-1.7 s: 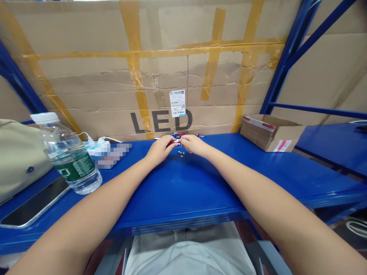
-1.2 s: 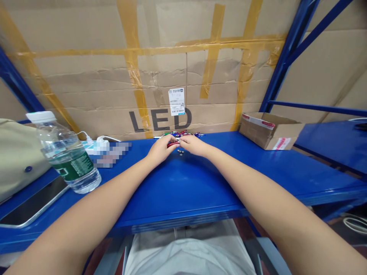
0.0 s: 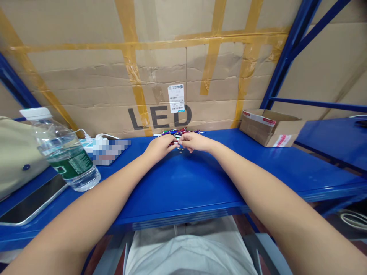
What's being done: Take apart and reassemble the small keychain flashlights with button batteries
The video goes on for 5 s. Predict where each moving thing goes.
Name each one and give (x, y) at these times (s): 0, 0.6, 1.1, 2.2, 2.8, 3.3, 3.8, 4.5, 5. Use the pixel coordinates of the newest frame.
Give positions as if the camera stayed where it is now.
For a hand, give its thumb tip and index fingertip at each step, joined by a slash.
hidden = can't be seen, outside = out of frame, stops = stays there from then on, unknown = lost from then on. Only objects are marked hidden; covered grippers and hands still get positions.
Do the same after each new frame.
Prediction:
red keychain flashlight: (174, 143) (172, 142) (172, 148) hidden (161, 148) hidden hidden hidden hidden
left hand: (178, 145)/(177, 144) (181, 142)/(179, 145) (178, 149)/(179, 150) (175, 150)/(182, 151) (162, 139)/(168, 135) (162, 144)/(165, 143) (166, 150)/(169, 149) (174, 154)/(177, 153) (170, 151)/(172, 152)
right hand: (179, 143)/(182, 146) (182, 140)/(181, 142) (186, 142)/(186, 144) (187, 145)/(186, 147) (176, 151)/(174, 153) (171, 155)/(171, 156) (170, 155)/(171, 154) (184, 144)/(182, 145) (185, 146)/(183, 147)

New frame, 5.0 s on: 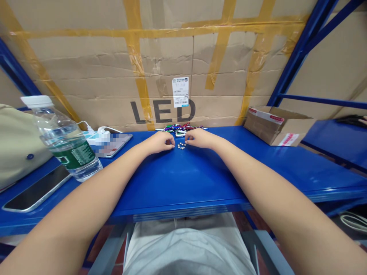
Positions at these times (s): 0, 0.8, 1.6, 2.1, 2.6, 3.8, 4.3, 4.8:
silver keychain flashlight: hidden hidden hidden hidden (191, 130) (184, 131) (180, 129) (180, 129)
left hand: (172, 146)/(174, 147) (173, 148)/(176, 149) (184, 136)/(182, 136) (186, 136)/(183, 137) unknown
right hand: (187, 142)/(186, 143) (187, 142)/(185, 144) (193, 133)/(192, 135) (197, 132)/(196, 134) (197, 133)/(195, 134) (186, 131)/(190, 135) (185, 129)/(185, 134) (186, 129)/(188, 132)

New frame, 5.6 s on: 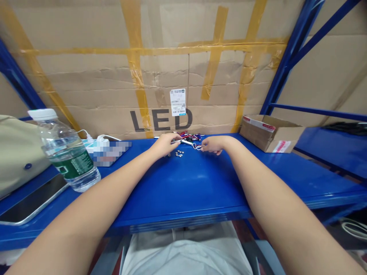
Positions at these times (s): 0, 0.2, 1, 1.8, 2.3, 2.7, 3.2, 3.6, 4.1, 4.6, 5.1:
silver keychain flashlight: (175, 141) (176, 142) (177, 141) (177, 137) (179, 138) (176, 142) hidden hidden hidden (166, 159) (163, 160)
left hand: (179, 142)/(182, 140) (180, 143)/(183, 141) (181, 142)/(183, 139) (181, 134)/(180, 143) (183, 136)/(180, 144) (183, 138)/(181, 145) (175, 160)/(178, 159) (174, 160)/(177, 158) (171, 155)/(176, 155) (168, 160)/(171, 158) (174, 158)/(177, 158)
right hand: (201, 150)/(204, 152) (201, 149)/(203, 150) (182, 138)/(186, 142) (182, 134)/(185, 138) (181, 135)/(183, 139) (182, 136)/(183, 140) (185, 139)/(187, 143) (184, 141)/(188, 145) (185, 143)/(189, 147) (191, 155)/(189, 156) (184, 159)/(182, 158)

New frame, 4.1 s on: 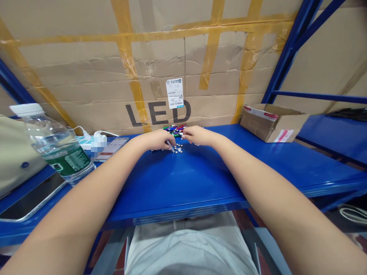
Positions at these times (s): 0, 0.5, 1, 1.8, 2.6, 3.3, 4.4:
left hand: (169, 149)/(175, 148) (166, 153)/(169, 152) (173, 152)/(175, 152) (177, 153)/(180, 153) (175, 153)/(178, 155) (171, 146)/(171, 147) (177, 150)/(179, 151)
right hand: (183, 136)/(187, 140) (189, 148)/(187, 149) (183, 152)/(180, 151) (185, 152)/(183, 150) (180, 149)/(179, 148) (182, 150)/(178, 150) (189, 148)/(186, 149)

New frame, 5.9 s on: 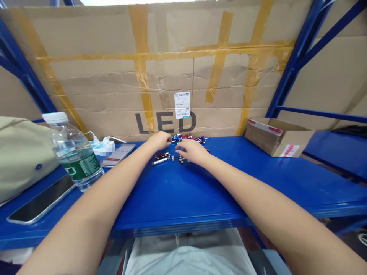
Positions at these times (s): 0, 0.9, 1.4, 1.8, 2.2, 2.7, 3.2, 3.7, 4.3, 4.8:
green keychain flashlight: (173, 140) (182, 136) (181, 137) (182, 136) (181, 136) (189, 131) (178, 137) (176, 139) (181, 137) (179, 138)
metal keychain clip: hidden (190, 139) (189, 138) (189, 137) (188, 137) (193, 135) (202, 149) (202, 152) hidden hidden
left hand: (170, 143)/(169, 143) (179, 137)/(183, 137) (184, 139)/(182, 138) (184, 138)/(186, 139) (185, 136)/(181, 142) (192, 134)/(187, 142) (180, 141)/(180, 142) (177, 144)/(179, 143) (184, 140)/(188, 140) (185, 138)/(179, 144)
right hand: (178, 151)/(176, 150) (183, 142)/(181, 138) (187, 140)/(188, 147) (188, 140)/(189, 141) (187, 135)/(191, 140) (194, 126)/(191, 138) (200, 148)/(203, 151) (198, 149)/(199, 151) (186, 139)/(186, 145) (186, 138)/(188, 144)

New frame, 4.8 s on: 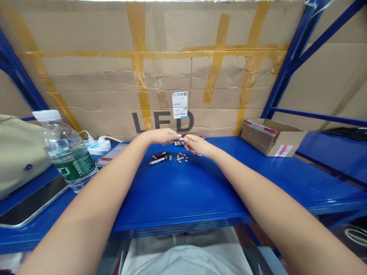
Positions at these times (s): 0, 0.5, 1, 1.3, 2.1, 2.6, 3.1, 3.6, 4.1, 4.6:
green keychain flashlight: (177, 138) (174, 143) (175, 143) (172, 150) (156, 151) (160, 153) stops
left hand: (183, 138)/(177, 144) (182, 141)/(177, 147) (183, 144)/(180, 148) (177, 157)/(176, 158) (162, 152)/(163, 151) (170, 145)/(171, 145) (177, 140)/(175, 140) (183, 137)/(183, 135) (184, 140)/(184, 142) (186, 138)/(183, 144)
right hand: (184, 139)/(186, 144) (183, 142)/(185, 147) (186, 144)/(187, 149) (188, 150)/(192, 155) (175, 164)/(179, 167) (187, 143)/(190, 148) (190, 144)/(189, 145) (189, 139)/(187, 142) (189, 138)/(190, 145) (186, 142)/(184, 138)

